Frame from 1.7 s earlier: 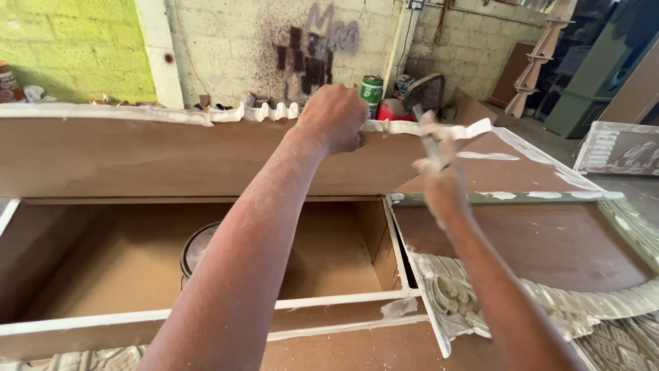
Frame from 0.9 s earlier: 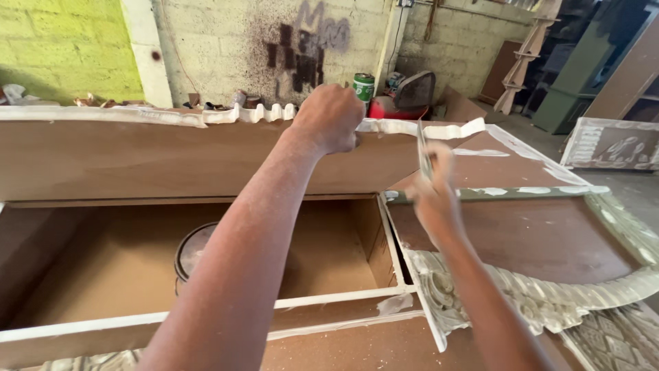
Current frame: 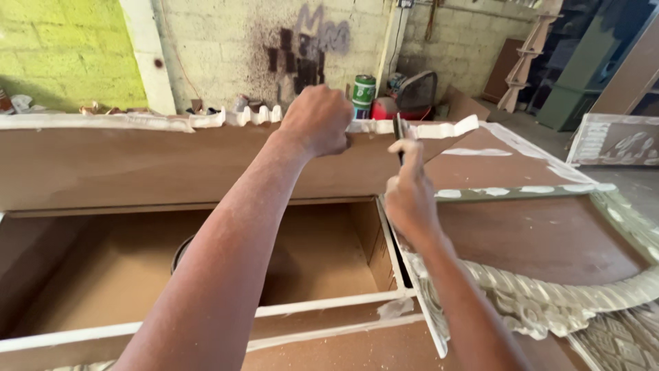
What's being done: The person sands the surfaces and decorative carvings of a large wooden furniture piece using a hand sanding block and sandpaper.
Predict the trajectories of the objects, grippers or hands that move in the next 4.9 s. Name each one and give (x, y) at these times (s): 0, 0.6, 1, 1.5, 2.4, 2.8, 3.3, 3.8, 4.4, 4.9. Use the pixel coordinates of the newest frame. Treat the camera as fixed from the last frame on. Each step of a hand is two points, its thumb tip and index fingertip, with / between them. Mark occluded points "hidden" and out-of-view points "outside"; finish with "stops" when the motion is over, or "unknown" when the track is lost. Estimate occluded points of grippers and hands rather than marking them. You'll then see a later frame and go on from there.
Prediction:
folded gray sandpaper: (399, 136) (402, 153) (454, 126) (416, 133) (425, 137) (424, 118) (423, 140) (418, 115) (422, 115) (424, 129)
left hand: (336, 128)/(325, 130) (338, 130)/(328, 132) (339, 131)/(328, 135) (343, 131)/(333, 132) (344, 136)/(328, 136) (348, 140)/(330, 137) (339, 134)/(326, 136) (346, 142)/(329, 130) (343, 137)/(323, 130) (338, 127)/(325, 128)
right hand: (403, 170)/(397, 141) (403, 183)/(400, 161) (450, 157)/(455, 115) (416, 165)/(414, 121) (434, 166)/(434, 118) (435, 148)/(438, 108) (423, 174)/(430, 125) (426, 147)/(429, 101) (425, 162)/(422, 109) (437, 164)/(432, 115)

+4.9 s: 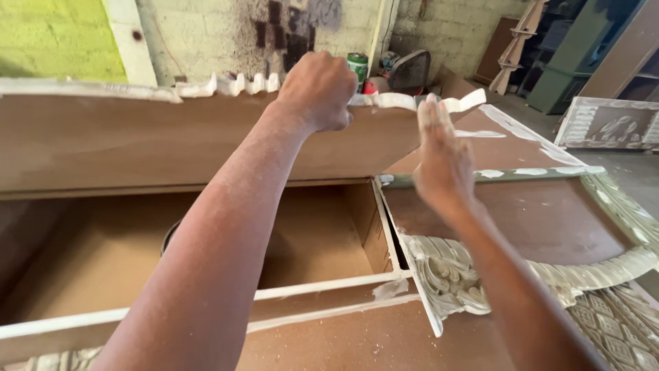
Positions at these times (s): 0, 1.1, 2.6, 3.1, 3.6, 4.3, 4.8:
folded gray sandpaper: (424, 110) (493, 94) (443, 122) (447, 115) (456, 118) (442, 107) (452, 103)
right hand: (436, 147)/(433, 95) (487, 142)/(490, 87) (440, 148)/(452, 99) (456, 157)/(463, 108) (455, 146)/(465, 103) (447, 146)/(450, 101) (462, 140)/(461, 93)

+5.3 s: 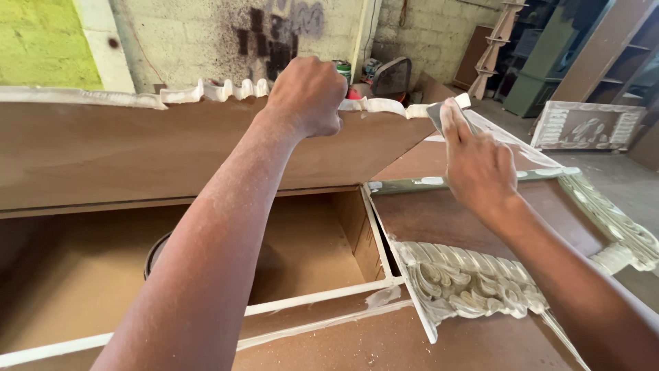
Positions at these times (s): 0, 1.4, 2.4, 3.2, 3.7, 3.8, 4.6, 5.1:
folded gray sandpaper: (441, 118) (451, 84) (462, 97) (462, 95) (462, 83) (469, 80) (489, 121) (459, 92)
left hand: (320, 107)/(315, 109) (325, 97)/(323, 99) (335, 116)/(329, 107) (336, 118)/(335, 94) (337, 113)/(331, 104) (337, 114)/(331, 106) (346, 120)/(338, 106) (338, 107)/(332, 108)
right hand: (462, 154)/(448, 100) (449, 116)/(436, 80) (462, 131)/(447, 97) (464, 131)/(446, 90) (472, 117)/(453, 80) (475, 120)/(459, 83) (494, 159)/(472, 125) (472, 136)/(459, 101)

